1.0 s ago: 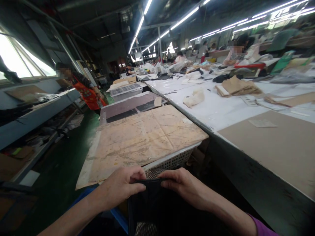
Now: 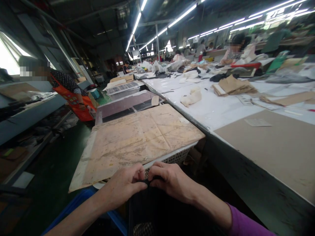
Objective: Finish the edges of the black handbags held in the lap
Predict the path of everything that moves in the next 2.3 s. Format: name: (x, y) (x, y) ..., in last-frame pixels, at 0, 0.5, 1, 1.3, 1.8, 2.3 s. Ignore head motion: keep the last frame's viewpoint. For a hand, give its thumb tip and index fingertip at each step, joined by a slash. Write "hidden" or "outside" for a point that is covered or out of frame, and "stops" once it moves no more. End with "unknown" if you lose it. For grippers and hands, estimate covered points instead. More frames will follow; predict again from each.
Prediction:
black handbag: (161, 213) (162, 214) (163, 214) (167, 214) stops
left hand: (145, 186)/(141, 183) (144, 186)/(140, 184) (148, 188)/(146, 186) (151, 187)/(147, 186) (154, 183)/(151, 187) (154, 181)/(155, 184)
right hand: (154, 185)/(151, 183) (155, 184)/(151, 183) (156, 184)/(154, 183) (156, 187)/(152, 176) (159, 184)/(158, 187) (159, 183)/(165, 190)

